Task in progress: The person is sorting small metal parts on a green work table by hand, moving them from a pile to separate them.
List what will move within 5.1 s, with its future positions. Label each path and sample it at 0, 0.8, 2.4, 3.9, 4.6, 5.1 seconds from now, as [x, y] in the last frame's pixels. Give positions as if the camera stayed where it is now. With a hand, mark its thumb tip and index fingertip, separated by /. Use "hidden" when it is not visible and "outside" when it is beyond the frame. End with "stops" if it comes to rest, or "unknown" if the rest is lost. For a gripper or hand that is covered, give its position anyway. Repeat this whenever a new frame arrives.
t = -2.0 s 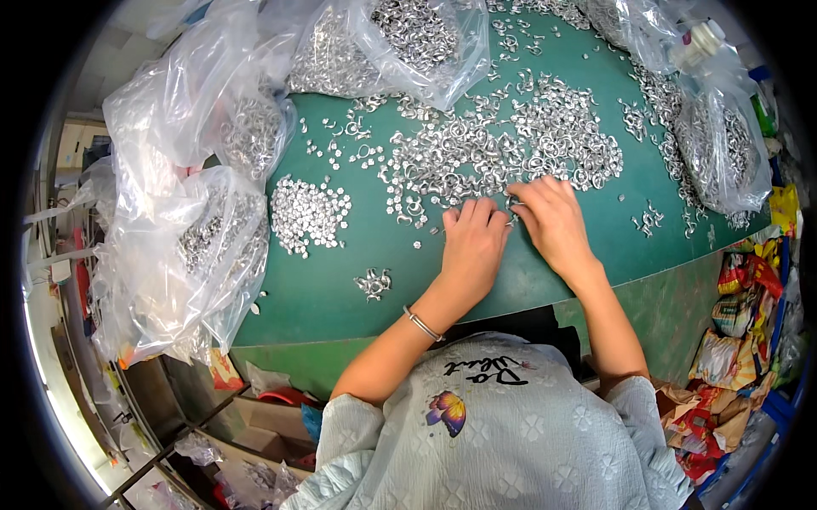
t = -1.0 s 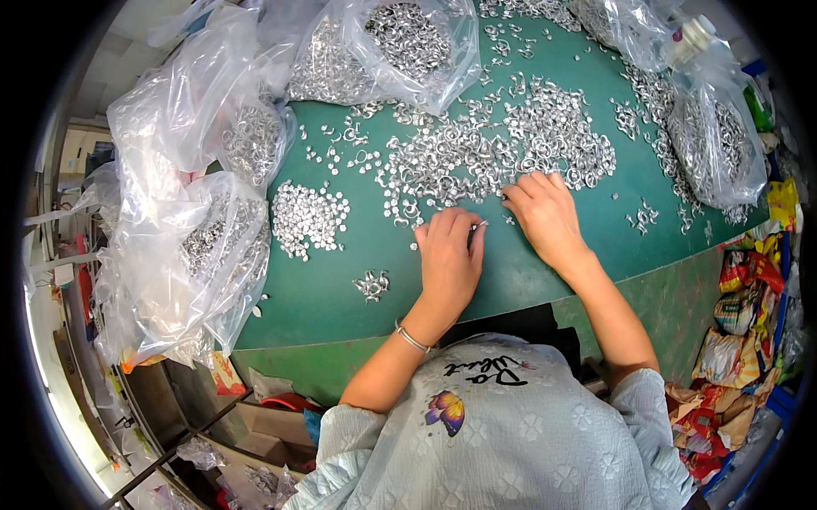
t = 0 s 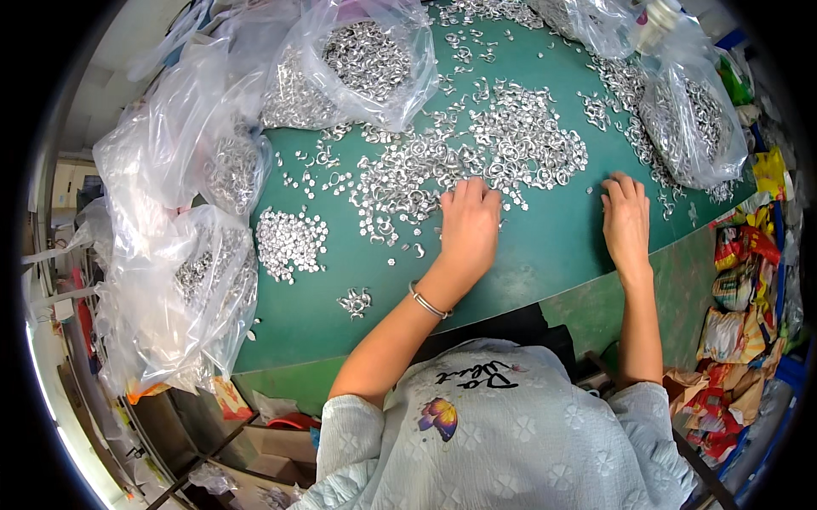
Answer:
small curved silver metal part: hidden hidden hidden hidden [461, 257] [489, 257]
left hand: [494, 209]/[496, 200] [445, 241]/[447, 231] [397, 288]/[393, 279] [403, 293]/[401, 286] [458, 264]/[451, 243] [484, 266]/[481, 245]
right hand: [606, 197]/[606, 187] [498, 251]/[502, 239] [449, 237]/[441, 217] [392, 243]/[389, 238] [534, 191]/[536, 175] [497, 258]/[483, 253]

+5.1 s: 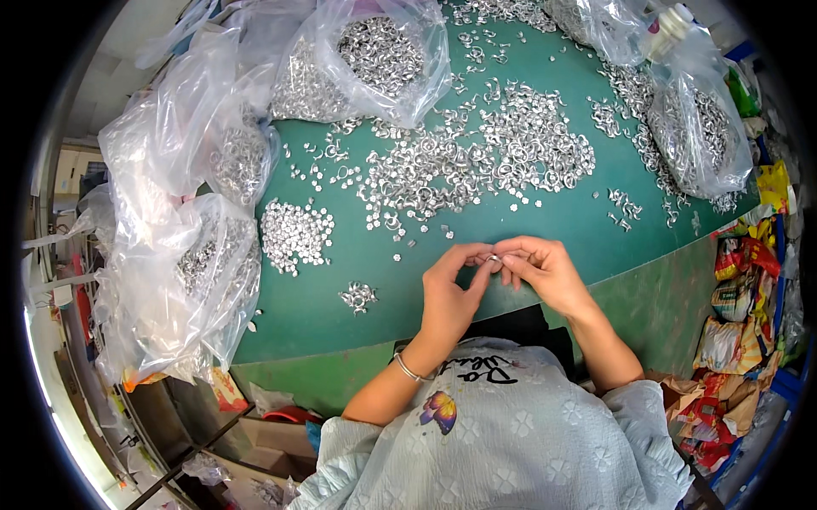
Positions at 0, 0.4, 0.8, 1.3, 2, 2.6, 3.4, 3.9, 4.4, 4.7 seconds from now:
small curved silver metal part: hidden hidden hidden hidden hidden [554, 195] [541, 220] hidden hidden hidden
left hand: [489, 266]/[487, 244] [484, 268]/[481, 249] [481, 279]/[479, 256] [444, 276]/[439, 257] [456, 198]/[462, 159] [471, 221]/[485, 205] [504, 221]/[512, 199] [469, 266]/[473, 240] [461, 275]/[464, 253] [468, 286]/[472, 264]
right hand: [503, 258]/[488, 252] [497, 267]/[488, 255] [498, 267]/[489, 259] [590, 216]/[591, 209] [484, 227]/[488, 188] [550, 202]/[555, 183] [543, 228]/[550, 210] [479, 274]/[482, 254] [500, 248]/[506, 243] [529, 236]/[535, 226]

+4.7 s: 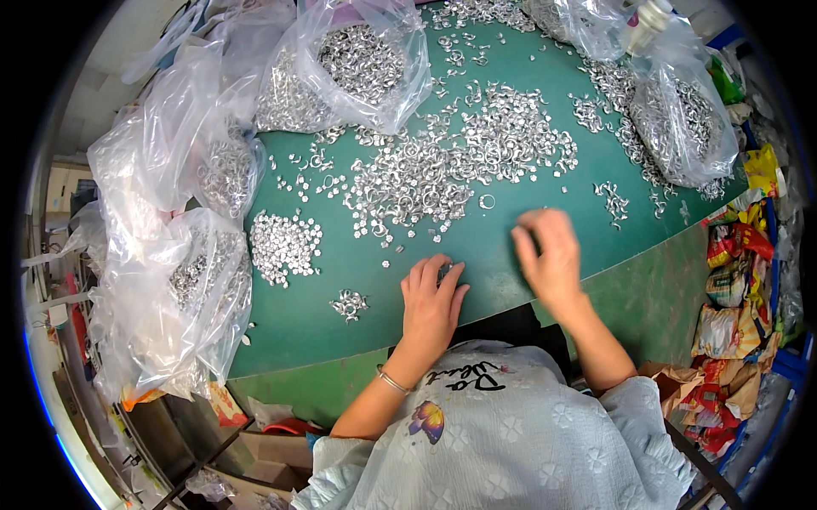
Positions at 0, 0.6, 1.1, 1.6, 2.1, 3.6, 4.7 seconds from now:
left hand: [458, 288]/[461, 266] [371, 297]/[367, 281] [505, 178]/[518, 148] [505, 207]/[515, 186] [510, 207]/[513, 182] [491, 248]/[493, 219] [477, 285]/[481, 258]
right hand: [517, 235]/[522, 225] [597, 180]/[599, 167] [518, 241]/[509, 216] [546, 188]/[547, 177] [531, 192]/[533, 180] [548, 200]/[547, 194] [505, 229]/[504, 215]

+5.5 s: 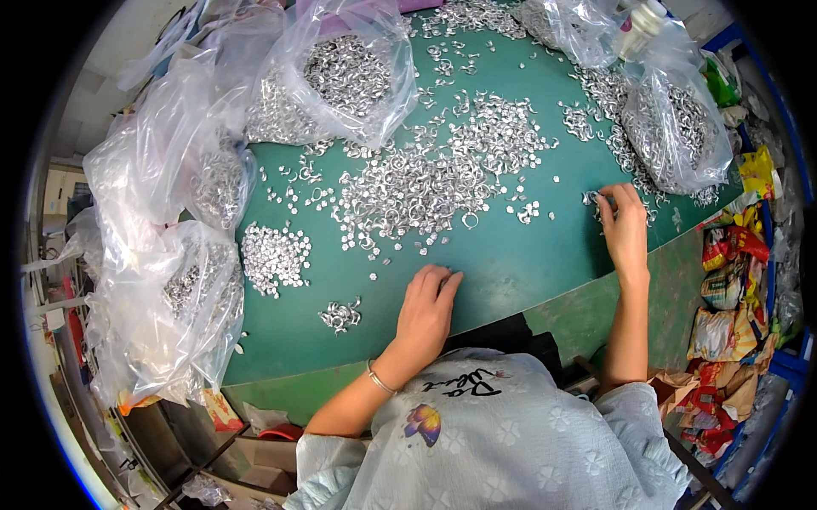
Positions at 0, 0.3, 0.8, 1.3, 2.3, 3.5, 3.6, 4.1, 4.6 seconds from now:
left hand: [449, 297]/[458, 273] [445, 292]/[451, 274] [406, 305]/[408, 291] [408, 305]/[409, 290] [403, 305]/[407, 292] [409, 309]/[387, 282] [404, 312]/[384, 286] [424, 329]/[429, 305] [426, 324]/[430, 308]
right hand: [602, 199]/[606, 191] [531, 212]/[532, 201] [539, 207]/[540, 197] [497, 251]/[497, 244] [603, 205]/[605, 203] [512, 236]/[510, 245] [459, 273]/[460, 274] [415, 280]/[410, 279] [407, 295]/[387, 283]

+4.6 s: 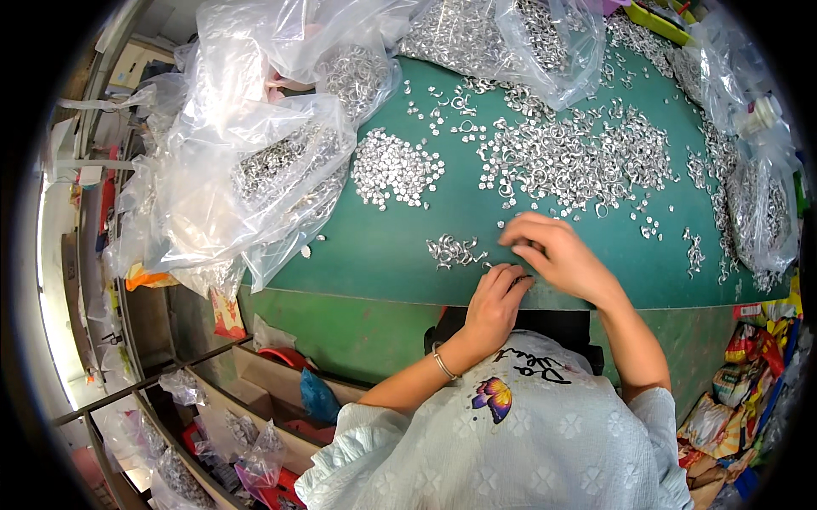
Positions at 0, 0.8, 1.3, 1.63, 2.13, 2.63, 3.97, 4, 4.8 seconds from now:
small curved silver metal part: hidden [600, 256] [568, 268] [656, 256] hidden hidden hidden hidden hidden
small curved silver metal part: hidden [496, 292] [536, 282] hidden hidden hidden hidden hidden hidden
left hand: [517, 292]/[530, 278] [458, 256]/[464, 246] [533, 285]/[540, 273] [638, 264]/[646, 254] [621, 251]/[634, 232] [621, 239]/[630, 222] [574, 213]/[588, 179] [570, 218]/[587, 184] [578, 223]/[592, 191]
right hand: [521, 256]/[507, 237] [601, 264]/[607, 259] [571, 276]/[576, 268] [656, 265]/[662, 261] [647, 220]/[652, 211] [690, 244]/[694, 242] [601, 149]/[605, 145] [603, 150]/[606, 147] [624, 164]/[626, 155]

